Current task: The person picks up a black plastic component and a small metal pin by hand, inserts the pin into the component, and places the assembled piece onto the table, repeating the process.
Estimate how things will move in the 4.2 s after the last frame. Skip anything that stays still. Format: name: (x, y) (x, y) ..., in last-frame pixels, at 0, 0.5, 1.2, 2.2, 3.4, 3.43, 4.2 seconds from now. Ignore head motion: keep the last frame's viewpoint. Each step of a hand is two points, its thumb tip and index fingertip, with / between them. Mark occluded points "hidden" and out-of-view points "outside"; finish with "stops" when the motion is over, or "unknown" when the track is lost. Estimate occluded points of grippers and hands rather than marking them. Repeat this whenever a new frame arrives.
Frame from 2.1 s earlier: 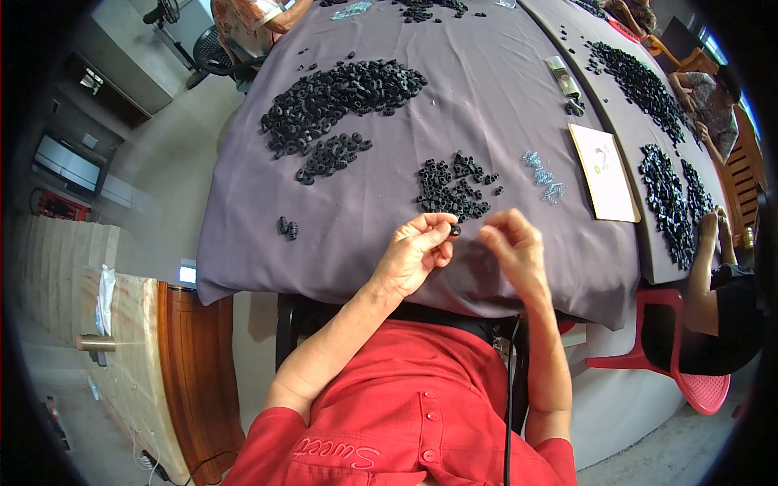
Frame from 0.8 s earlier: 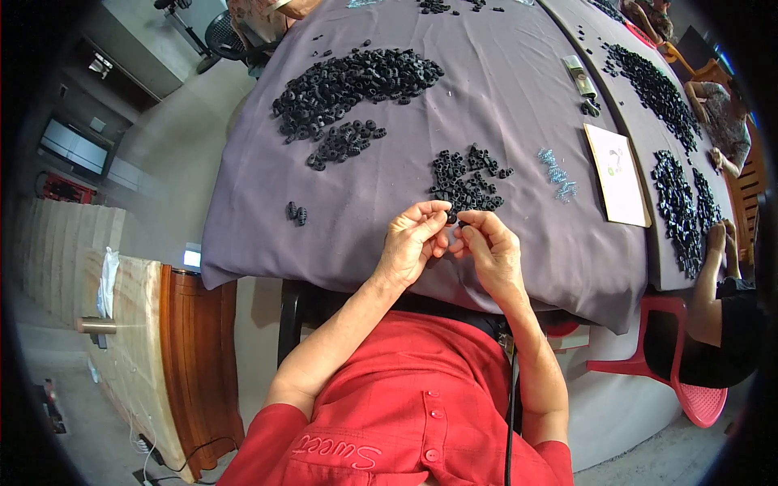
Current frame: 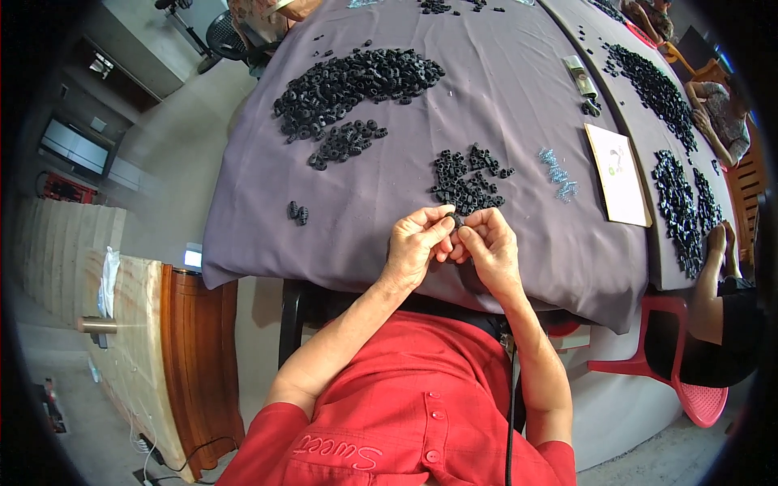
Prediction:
black plastic component: (456, 220) (456, 222) (453, 234) (448, 237) hidden hidden (291, 205)
left hand: (448, 217)/(454, 211) (454, 224)/(456, 213) (448, 223)/(447, 206) (440, 222)/(445, 215) (308, 206)/(309, 197) (308, 206)/(309, 196) (365, 163)/(367, 152)
right hand: (463, 227)/(466, 225) (461, 228)/(467, 232) (447, 250)/(453, 218) (502, 225)/(507, 208) (515, 209)/(519, 208) (513, 211)/(516, 210) (508, 214)/(511, 213)

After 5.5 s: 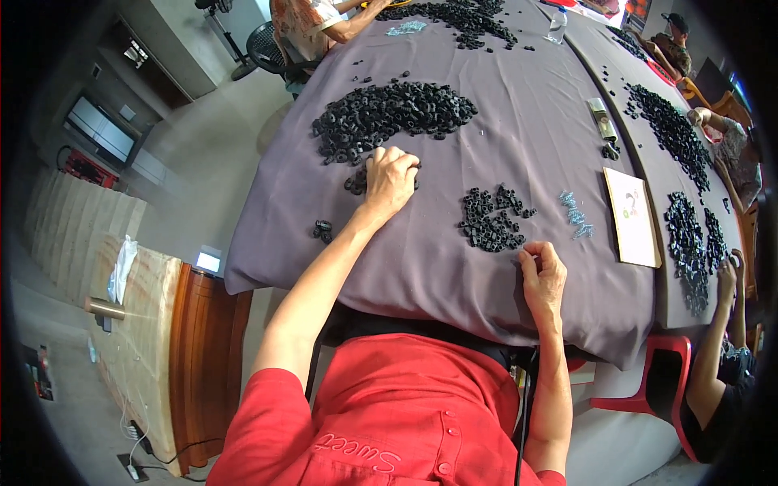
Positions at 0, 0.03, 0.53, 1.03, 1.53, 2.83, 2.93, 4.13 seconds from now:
black plastic component: hidden hidden (425, 165) (489, 249) (487, 259) stops
left hand: (414, 168)/(416, 165) (414, 167)/(415, 162) (427, 175)/(426, 166) (486, 254)/(493, 245) (483, 257)/(492, 250) (479, 250)/(486, 248) stops
right hand: (525, 253)/(528, 252) (524, 253)/(528, 252) (524, 254)/(528, 251) (509, 261)/(510, 253) (502, 270)/(502, 262) (526, 214)/(529, 207) (527, 214)/(530, 208) (497, 264)/(499, 262)

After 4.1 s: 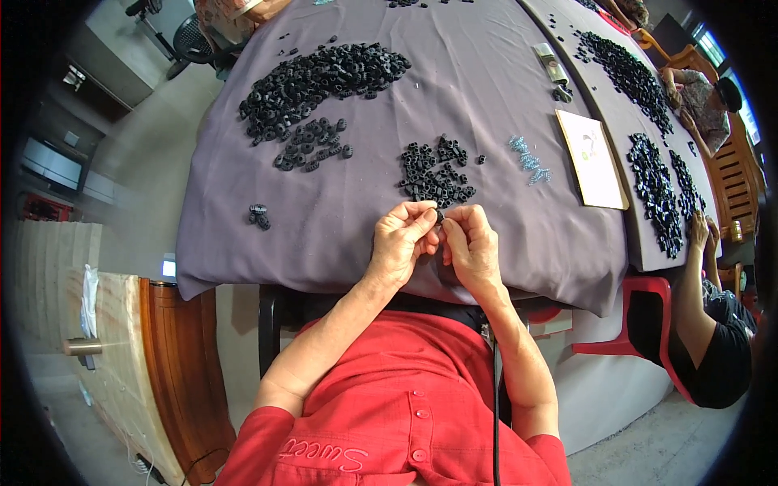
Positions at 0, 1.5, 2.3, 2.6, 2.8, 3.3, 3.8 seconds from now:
black plastic component: (438, 216) (439, 238) (443, 235) (410, 238) hidden hidden hidden
left hand: (430, 211)/(433, 205) (431, 224)/(430, 203) (432, 223)/(435, 206) (404, 218)/(405, 206) (347, 213)/(346, 207) (294, 213)/(296, 203) (298, 214)/(293, 200)
right hand: (448, 221)/(450, 219) (423, 254)/(432, 219) (421, 249)/(432, 224) (496, 215)/(502, 201) (538, 193)/(539, 189) (531, 194)/(535, 191) (529, 193)/(532, 189)

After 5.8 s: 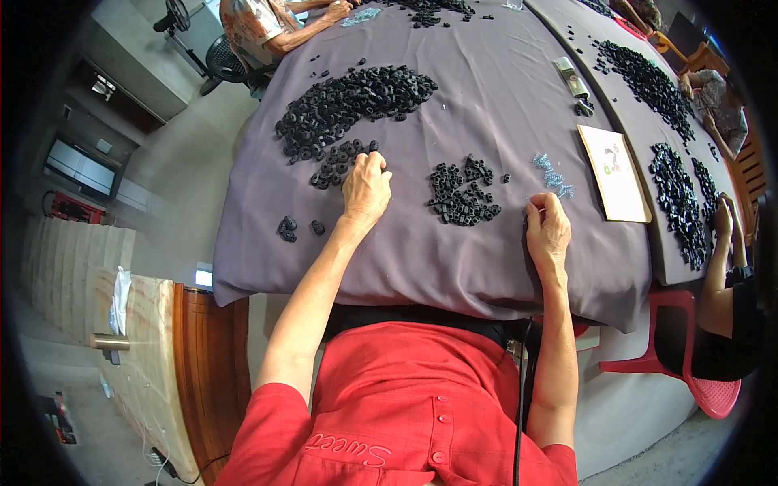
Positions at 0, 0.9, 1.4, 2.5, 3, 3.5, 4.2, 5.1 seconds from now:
black plastic component: hidden (449, 225) (442, 226) (460, 226) (464, 231) (466, 230) (463, 232) (458, 232)
left hand: (389, 174)/(381, 163) (449, 235)/(449, 218) (445, 231)/(449, 218) (450, 222)/(458, 215) (455, 225)/(460, 219) (457, 227)/(461, 219) (457, 231)/(459, 222) (451, 232)/(455, 222)

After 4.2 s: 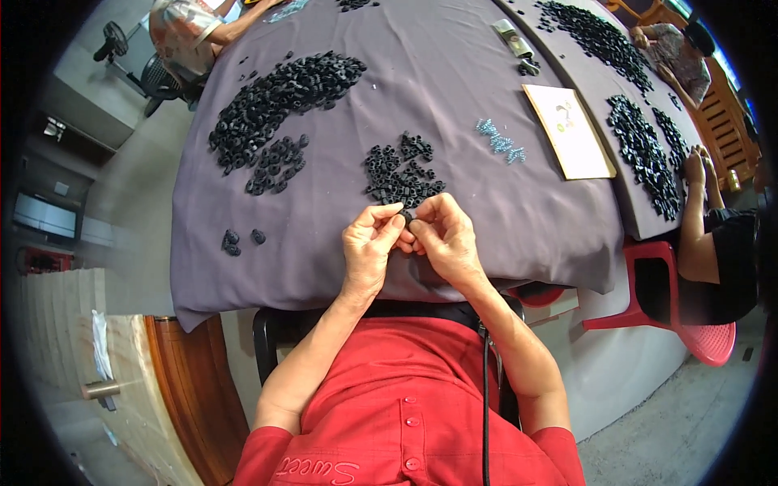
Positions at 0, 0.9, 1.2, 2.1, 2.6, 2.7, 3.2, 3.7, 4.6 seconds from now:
left hand: (399, 217)/(401, 207) (393, 219)/(395, 208) (397, 222)/(399, 211) (398, 220)/(404, 200) (394, 226)/(401, 202) (393, 223)/(400, 202) (313, 231)/(311, 222) (267, 241)/(262, 227) (280, 239)/(274, 229)
right hand: (415, 221)/(420, 215) (411, 224)/(414, 234) (412, 224)/(416, 233) (401, 248)/(402, 218) (396, 241)/(397, 221) (394, 245)/(395, 216) (515, 169)/(513, 164) (524, 174)/(527, 171) (524, 165)/(526, 160)

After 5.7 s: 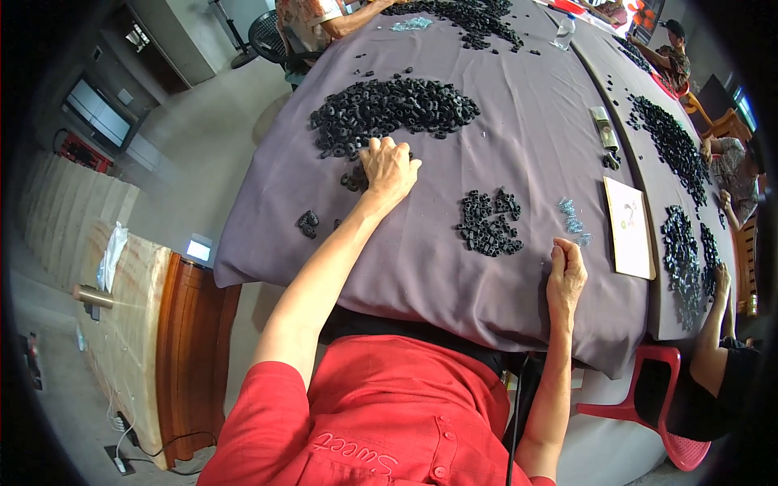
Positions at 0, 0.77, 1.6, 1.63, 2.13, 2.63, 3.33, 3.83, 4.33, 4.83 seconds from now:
black plastic component: hidden (463, 241) (480, 267) (480, 266) (473, 259) stops
small black plastic fitting: hidden hidden hidden hidden hidden (516, 234) (482, 264) (480, 265) (476, 265) (474, 269)
small metal pin: hidden (515, 239) (487, 267) (486, 266) hidden hidden hidden hidden hidden hidden
left hand: (414, 162)/(405, 153) (458, 242)/(465, 239) (473, 263)/(485, 263) (473, 263)/(484, 263) (464, 253)/(475, 252) (463, 255)/(474, 252) (468, 255)/(477, 256) (470, 257)/(480, 255) (470, 258)/(475, 250) (467, 262)/(472, 253)
right hand: (558, 249)/(557, 243) (526, 253)/(525, 242) (489, 273)/(493, 267) (488, 273)/(492, 267) (527, 240)/(528, 233) (522, 232)/(525, 226) (486, 265)/(485, 261) (484, 267)/(487, 267) (479, 268)/(483, 271) (476, 271)/(481, 273)

